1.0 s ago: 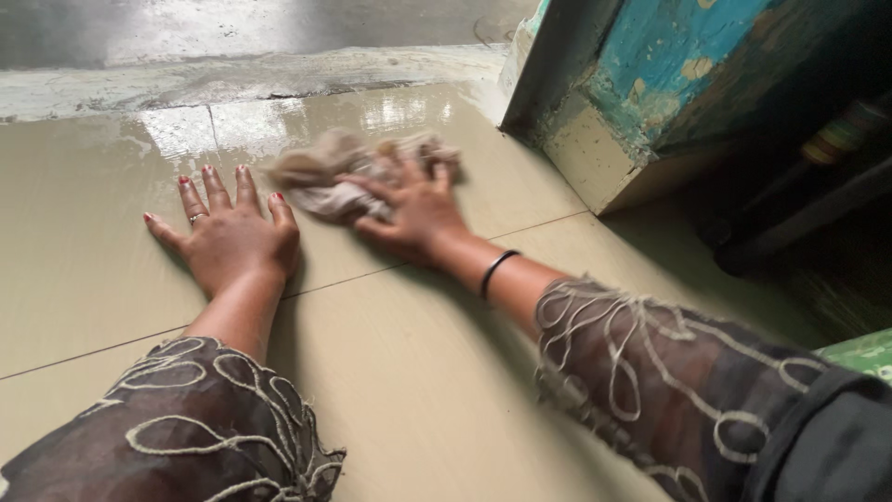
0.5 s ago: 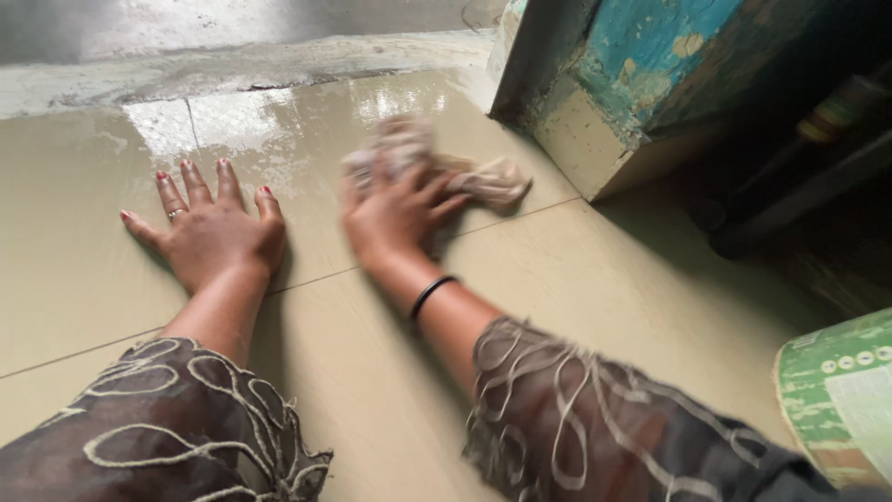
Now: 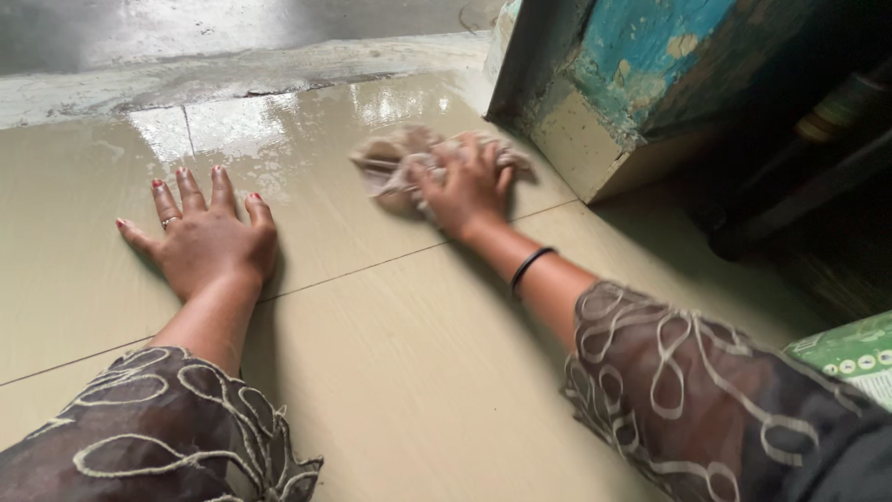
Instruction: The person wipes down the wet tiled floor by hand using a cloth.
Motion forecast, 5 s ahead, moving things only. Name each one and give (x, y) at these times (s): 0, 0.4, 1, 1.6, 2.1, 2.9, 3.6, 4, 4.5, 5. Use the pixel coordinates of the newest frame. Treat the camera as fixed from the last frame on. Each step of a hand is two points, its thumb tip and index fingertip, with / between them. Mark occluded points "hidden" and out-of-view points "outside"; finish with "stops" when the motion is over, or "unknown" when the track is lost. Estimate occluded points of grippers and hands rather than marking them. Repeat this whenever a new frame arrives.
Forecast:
crumpled beige cleaning cloth: (435, 165) (434, 152) (452, 147) (320, 149) (353, 182) (271, 248) (266, 243) (256, 216) (270, 239) (334, 148)
left hand: (251, 206)/(213, 165) (254, 202)/(216, 160) (250, 201)/(211, 160) (259, 196)/(222, 159) (261, 206)/(242, 179) (219, 300)/(203, 251) (216, 308)/(178, 261) (221, 314)/(171, 265) (211, 294)/(174, 244) (211, 270)/(166, 227)
right hand: (414, 167)/(435, 151) (403, 170)/(403, 143) (424, 177)/(430, 142) (271, 193)/(278, 149) (299, 224)/(312, 179) (256, 317)/(248, 259) (239, 313)/(227, 246) (211, 274)/(207, 215) (241, 302)/(234, 242) (301, 186)/(322, 141)

